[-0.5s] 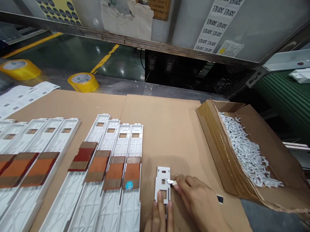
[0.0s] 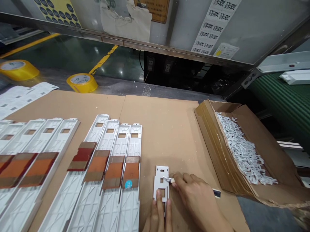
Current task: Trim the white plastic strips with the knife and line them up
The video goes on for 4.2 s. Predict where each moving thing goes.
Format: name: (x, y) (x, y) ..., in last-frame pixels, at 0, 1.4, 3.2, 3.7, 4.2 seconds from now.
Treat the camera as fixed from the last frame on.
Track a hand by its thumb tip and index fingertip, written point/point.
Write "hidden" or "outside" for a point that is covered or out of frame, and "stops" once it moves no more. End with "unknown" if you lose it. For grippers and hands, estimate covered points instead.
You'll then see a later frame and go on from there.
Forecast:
narrow white plastic strip with several slots: (161, 195) (162, 200) hidden hidden (174, 204)
utility knife: (191, 186) (222, 200) (190, 193) (189, 191) (209, 191)
left hand: (168, 221)/(168, 200) (156, 226)/(169, 205) unknown
right hand: (178, 182)/(176, 180) (227, 211)/(219, 193) (178, 186)/(174, 180) (178, 185)/(173, 180) (189, 179)/(184, 170)

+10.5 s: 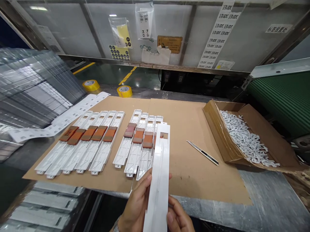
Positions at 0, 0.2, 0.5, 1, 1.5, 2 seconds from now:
long white plastic strip with square hole: (159, 180) (157, 182) (155, 183) (149, 175) (148, 173) (146, 172)
left hand: (154, 174)/(162, 170) (154, 170)/(162, 169) (152, 166)/(160, 163) (145, 157)/(155, 152) (143, 156)/(154, 150) (142, 155)/(151, 149)

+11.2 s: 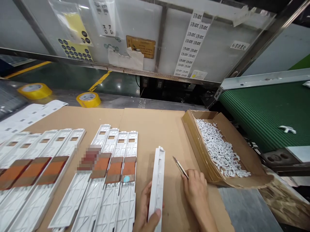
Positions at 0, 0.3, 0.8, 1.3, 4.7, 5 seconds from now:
utility knife: (183, 171) (192, 172) (191, 193) (185, 203) outside outside
long white plastic strip with square hole: (156, 193) (157, 193) (159, 200) (153, 225) outside outside
left hand: (156, 206)/(151, 183) (159, 211)/(151, 182) (158, 220)/(148, 186) outside/(155, 228) (31, 217)/(45, 214) (30, 219)/(45, 216)
right hand: (184, 173)/(186, 177) (192, 178)/(193, 170) (183, 196)/(181, 184) (167, 200)/(162, 192) outside outside

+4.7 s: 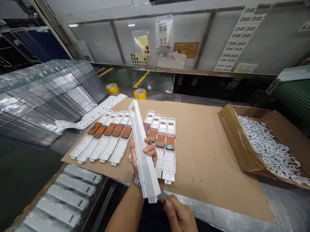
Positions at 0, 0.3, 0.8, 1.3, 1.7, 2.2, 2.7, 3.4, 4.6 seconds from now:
utility knife: (166, 202) (165, 202) (169, 198) (174, 193) (177, 190) (174, 186) (174, 186) (176, 186) (217, 176)
long white plastic strip with square hole: (143, 150) (143, 149) (145, 151) (142, 142) (134, 143) (130, 144) (129, 144) (128, 145) (128, 159)
left hand: (135, 141)/(143, 139) (135, 141)/(143, 140) (137, 141)/(145, 140) (138, 139)/(146, 134) (138, 142)/(136, 140) (136, 144)/(133, 142) (136, 144)/(134, 142) (136, 145)/(135, 145) (125, 144)/(138, 141)

